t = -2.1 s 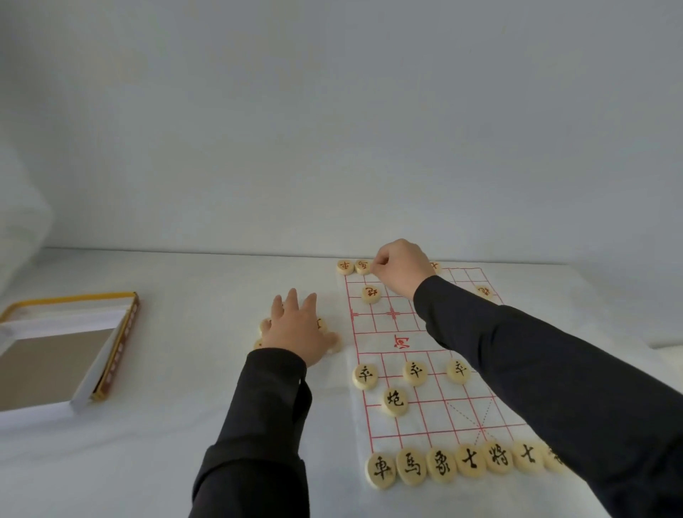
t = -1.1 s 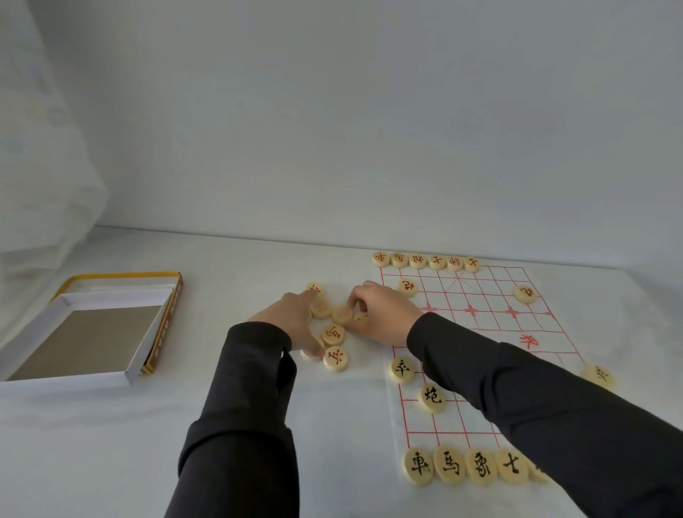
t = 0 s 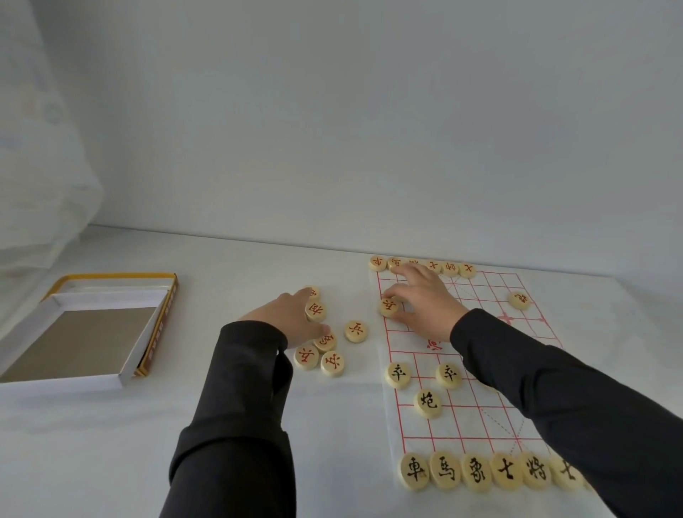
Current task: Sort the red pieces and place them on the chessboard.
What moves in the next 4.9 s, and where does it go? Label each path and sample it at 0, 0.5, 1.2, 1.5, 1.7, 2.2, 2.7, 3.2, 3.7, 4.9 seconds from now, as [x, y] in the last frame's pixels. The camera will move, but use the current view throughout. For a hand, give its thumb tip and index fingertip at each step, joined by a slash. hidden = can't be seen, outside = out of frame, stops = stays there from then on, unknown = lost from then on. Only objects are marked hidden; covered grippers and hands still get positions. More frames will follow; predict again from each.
red soldier chess piece: [356, 331] [356, 331] [353, 330] [355, 335] [366, 318] [436, 306] [429, 309] stops
left hand: [330, 326]/[312, 287] [328, 325]/[311, 288] [328, 325]/[311, 290] [329, 314]/[315, 279] [331, 310]/[328, 275] [356, 301]/[353, 272] [355, 302]/[352, 274] [348, 300]/[345, 274] [285, 312]/[269, 304] [294, 332]/[294, 310]
right hand: [387, 309]/[381, 291] [383, 311]/[381, 294] [351, 330]/[334, 312] [351, 341]/[340, 326] [359, 320]/[356, 313] [429, 297]/[429, 294] [429, 302]/[428, 302] [421, 298]/[420, 285] [345, 300]/[308, 277] [316, 304]/[320, 295]

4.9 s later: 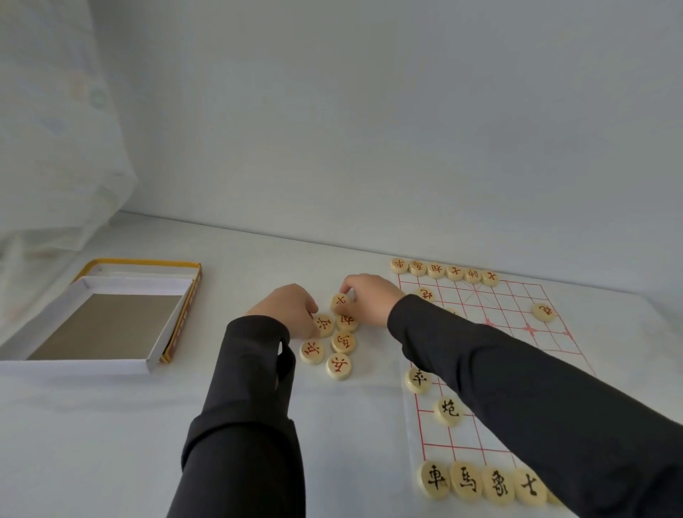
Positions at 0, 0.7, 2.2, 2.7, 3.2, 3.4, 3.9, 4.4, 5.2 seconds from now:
red chariot chess piece: [341, 303] [393, 276] [548, 281] [546, 285] stops
red elephant chess piece: [348, 321] [348, 321] [348, 321] [348, 321] [348, 321] [348, 321] [348, 321] [350, 317] [369, 300]
left hand: [316, 329]/[315, 307] [368, 293]/[369, 271] [464, 321]/[451, 271] [462, 323]/[449, 272] [445, 322]/[439, 277] [422, 326]/[412, 281] [343, 329]/[328, 285] [334, 382]/[320, 304] [352, 357]/[329, 276]
right hand: [338, 303]/[341, 294] [397, 276]/[392, 268] [547, 272]/[566, 285] [542, 280]/[564, 288] [532, 261]/[534, 268] [491, 260]/[484, 263] [405, 274]/[401, 276] [357, 325]/[336, 301] [364, 307]/[357, 293]

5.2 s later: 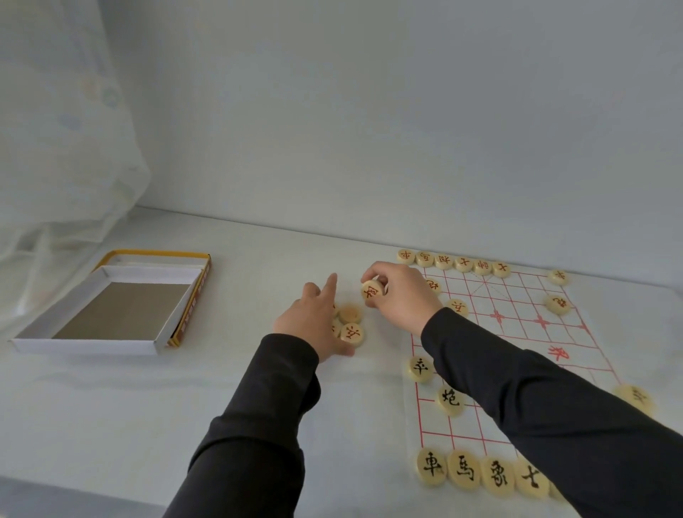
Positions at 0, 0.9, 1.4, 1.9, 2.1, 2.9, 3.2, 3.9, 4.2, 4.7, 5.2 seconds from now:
red elephant chess piece: [372, 289] [468, 304] [537, 263] [523, 270] stops
red horse chess piece: [350, 313] [350, 313] [350, 313] [350, 313] [350, 313] [350, 313] [350, 313] [350, 313] [351, 315] [354, 312] [415, 269]
left hand: [355, 345]/[333, 266] [448, 313]/[426, 272] [475, 302]/[463, 263] [479, 304]/[470, 264] [480, 303]/[470, 265] [465, 308]/[451, 273] [413, 317]/[393, 279] [283, 300]/[296, 281] [307, 304]/[306, 283] [338, 299]/[329, 278] [398, 295]/[391, 270]
right hand: [367, 296]/[360, 282] [469, 300]/[471, 287] [546, 259]/[538, 252] [527, 262]/[525, 265] [534, 260]/[526, 259] [532, 260]/[520, 254] [487, 262]/[468, 258] [323, 328]/[330, 292] [333, 327]/[341, 289] [341, 318]/[350, 305] [413, 270]/[409, 261]

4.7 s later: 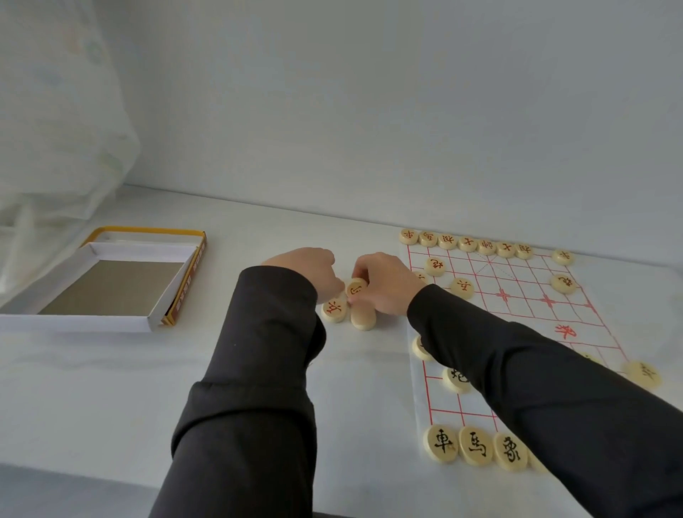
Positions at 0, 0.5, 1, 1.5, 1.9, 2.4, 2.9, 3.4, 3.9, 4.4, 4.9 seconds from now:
red horse chess piece: [357, 289] [419, 245] [551, 240] [546, 250] stops
red soldier chess piece: [363, 318] [363, 318] [363, 318] [363, 318] [363, 318] [363, 318] [363, 318] [363, 318] [363, 318] [365, 314] [373, 308]
left hand: [341, 275]/[331, 255] [404, 271]/[395, 246] [472, 273]/[471, 238] [469, 270]/[467, 239] [466, 269]/[465, 239] [469, 271]/[467, 240] [464, 277]/[461, 247] [396, 296]/[390, 267] [294, 304]/[310, 263] [334, 294]/[328, 261] [352, 315]/[338, 269]
right hand: [343, 297]/[353, 284] [418, 247]/[413, 238] [554, 236]/[555, 231] [544, 244]/[557, 245] [553, 236]/[561, 241] [544, 250]/[541, 243] [548, 247]/[540, 235] [458, 279]/[445, 256] [385, 294]/[384, 269] [359, 316]/[368, 303] [364, 314]/[368, 288]

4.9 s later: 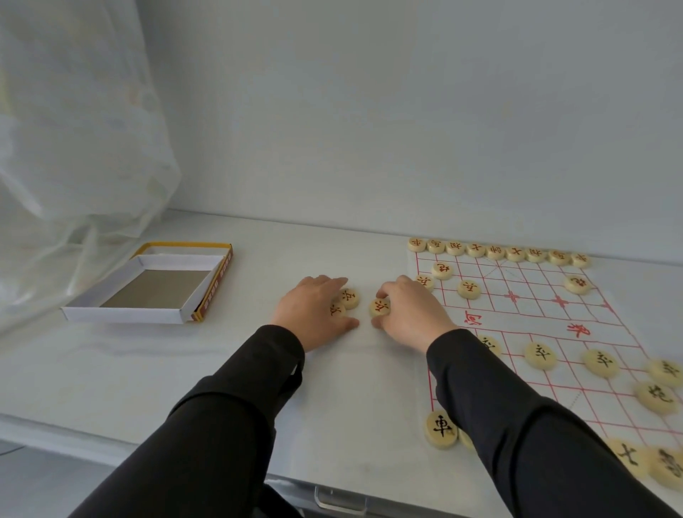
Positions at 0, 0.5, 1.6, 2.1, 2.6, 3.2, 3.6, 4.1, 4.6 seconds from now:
red soldier chess piece: [380, 308] [384, 309] [468, 295] [547, 280] [625, 296] [624, 305] hidden hidden hidden
red soldier chess piece: [337, 308] [338, 287] [411, 291] [478, 283] [505, 291] [503, 293] [510, 278] [518, 277] [535, 274]
red soldier chess piece: [348, 298] [347, 293] [417, 297] [484, 288] [511, 296] [510, 297] [524, 283] [534, 282] [490, 280]
left hand: [359, 314]/[347, 273] [353, 290]/[343, 276] [431, 294]/[407, 285] [502, 286]/[479, 273] [532, 296]/[507, 274] [531, 295]/[507, 271] [542, 286]/[522, 250] [555, 288]/[537, 249] [507, 286]/[497, 264]
right hand: [370, 313]/[376, 290] [385, 311]/[381, 296] [458, 301]/[456, 275] [537, 284]/[542, 260] [620, 298]/[609, 289] [634, 296]/[624, 282] [557, 267]/[548, 276] [535, 281]/[533, 291] [538, 270]/[533, 271]

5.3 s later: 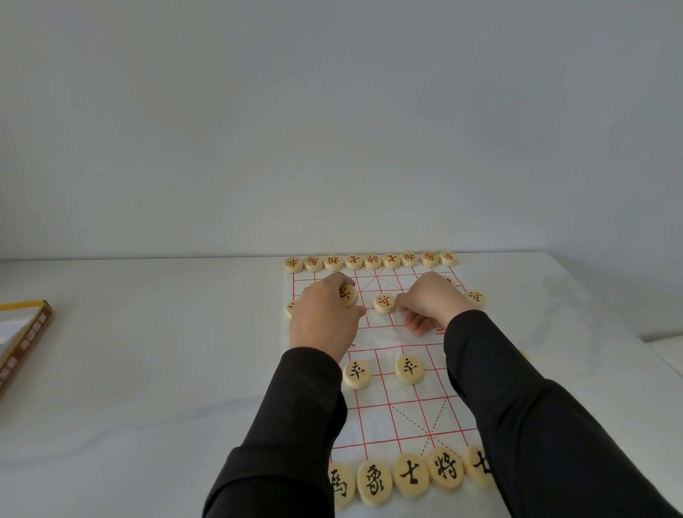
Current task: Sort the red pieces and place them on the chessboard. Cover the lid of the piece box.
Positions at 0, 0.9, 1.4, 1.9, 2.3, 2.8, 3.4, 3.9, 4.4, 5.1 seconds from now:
red soldier chess piece: [347, 295] [341, 306] [375, 309] [410, 281] [442, 291] [433, 300] [433, 301] [431, 301] [426, 307] [416, 320]
left hand: [362, 298]/[351, 275] [340, 308]/[339, 291] [365, 304]/[364, 291] [359, 299]/[362, 289] [353, 295]/[364, 283] [345, 286]/[360, 273] [346, 286]/[361, 274] [348, 288]/[363, 276] [280, 299]/[297, 287] [56, 372]/[45, 321]
right hand: [398, 299]/[402, 310] [385, 295]/[390, 275] [374, 300]/[371, 302] [405, 276]/[400, 279] [450, 286]/[427, 280] [442, 292]/[426, 281] [439, 302]/[416, 281] [431, 307]/[417, 281] [349, 301]/[334, 276] [210, 359]/[203, 341]

